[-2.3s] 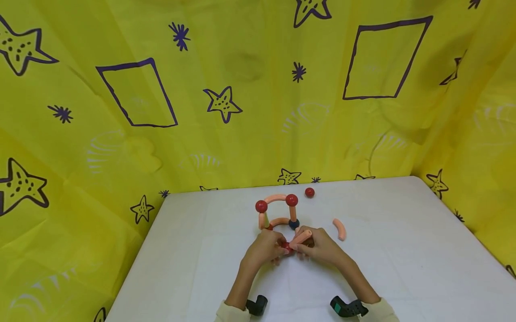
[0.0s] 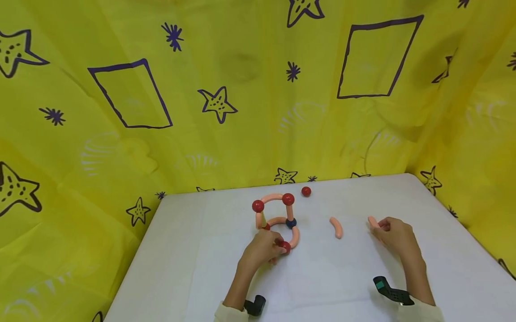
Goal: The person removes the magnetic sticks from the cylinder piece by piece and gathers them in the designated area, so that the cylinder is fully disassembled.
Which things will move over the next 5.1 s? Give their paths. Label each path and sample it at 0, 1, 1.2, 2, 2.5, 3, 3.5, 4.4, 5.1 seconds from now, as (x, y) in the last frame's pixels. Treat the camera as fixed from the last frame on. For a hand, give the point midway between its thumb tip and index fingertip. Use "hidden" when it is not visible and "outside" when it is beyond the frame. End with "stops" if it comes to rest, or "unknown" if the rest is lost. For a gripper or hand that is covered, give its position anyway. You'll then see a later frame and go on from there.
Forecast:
curved peach magnetic stick: (258, 221) (258, 221) (258, 221) (258, 221) (258, 221) (259, 221) (259, 221) (264, 227) (273, 233)
red magnetic ball: (258, 206) (258, 206) (258, 206) (258, 206) (258, 206) (259, 205) (258, 206) (260, 213) (266, 221)
left hand: (289, 251) (289, 250) (289, 250) (289, 250) (290, 248) (265, 210) (259, 206) (266, 213) (273, 224)
right hand: (381, 228) (381, 232) (381, 231) (369, 215) (328, 224) (304, 231) (290, 240) (294, 238) (300, 232)

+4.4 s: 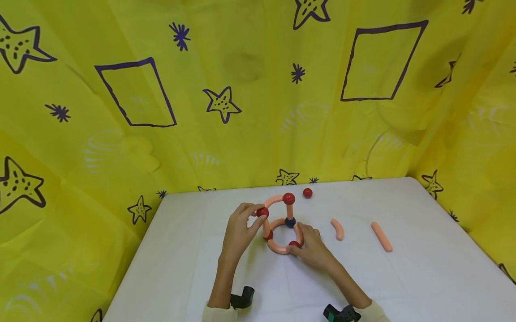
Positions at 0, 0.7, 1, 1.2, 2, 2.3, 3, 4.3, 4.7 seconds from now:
curved peach magnetic stick: (266, 227) (275, 234) (279, 236) (283, 238) (285, 238) (285, 236) (290, 234) (307, 220) (332, 216)
red magnetic ball: (262, 213) (268, 221) (271, 224) (274, 228) stops
left hand: (269, 213) (276, 225) (278, 227) stops
right hand: (295, 239) (302, 233) (303, 232) (302, 232) (298, 227) (286, 235) (286, 232) (307, 217) (333, 211)

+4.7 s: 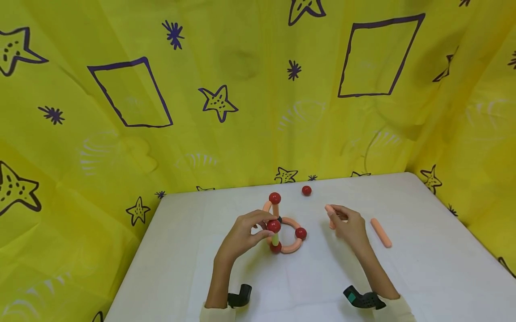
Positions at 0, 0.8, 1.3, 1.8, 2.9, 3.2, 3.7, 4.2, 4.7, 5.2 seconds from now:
curved peach magnetic stick: (331, 214) (344, 224) stops
red magnetic ball: (273, 226) (273, 226) (273, 226) (273, 226) (273, 225) (273, 225) (275, 227) (278, 229) (280, 229) (289, 231)
curved peach magnetic stick: (266, 207) (266, 207) (266, 207) (266, 207) (266, 207) (266, 207) (265, 208) (264, 211) (264, 211) (274, 228)
right hand: (332, 208) (348, 219) (352, 223) (351, 220) (301, 234) (299, 233) (299, 230) (299, 227) (300, 230) (302, 226)

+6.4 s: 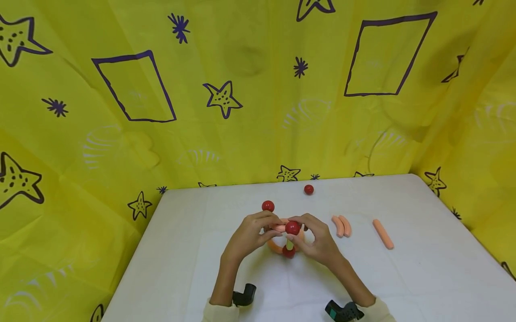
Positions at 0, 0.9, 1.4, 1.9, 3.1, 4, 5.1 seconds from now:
red magnetic ball: (293, 228) (293, 227) (289, 228) (288, 228) (289, 230) (289, 230) (321, 192)
curved peach magnetic stick: (277, 227) (272, 229) (269, 229) (268, 228) (267, 222) stops
left hand: (287, 232) (285, 236) (282, 234) (282, 233) (295, 250) stops
right hand: (292, 230) (292, 229) (289, 231) (288, 231) (291, 234) (291, 233) (325, 189)

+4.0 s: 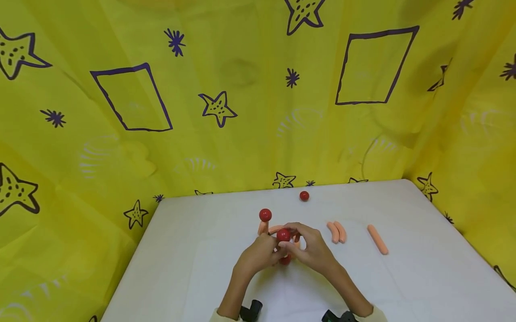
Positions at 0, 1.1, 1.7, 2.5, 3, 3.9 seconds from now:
red magnetic ball: (283, 235) (315, 197) stops
right hand: (286, 239) (319, 195) (319, 199) (319, 197) (320, 198) (322, 193)

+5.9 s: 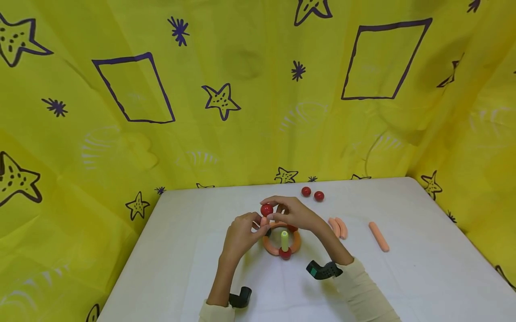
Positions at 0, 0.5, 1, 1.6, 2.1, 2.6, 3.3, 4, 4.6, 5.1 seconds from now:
curved peach magnetic stick: (264, 224) (263, 223) (262, 223) (260, 224) (254, 227) (240, 222) (225, 235) (223, 235) (222, 235) hidden
left hand: (270, 227) (269, 226) (269, 226) (267, 225) (260, 230) (249, 220) (229, 230) (227, 230) (224, 227) (245, 220)

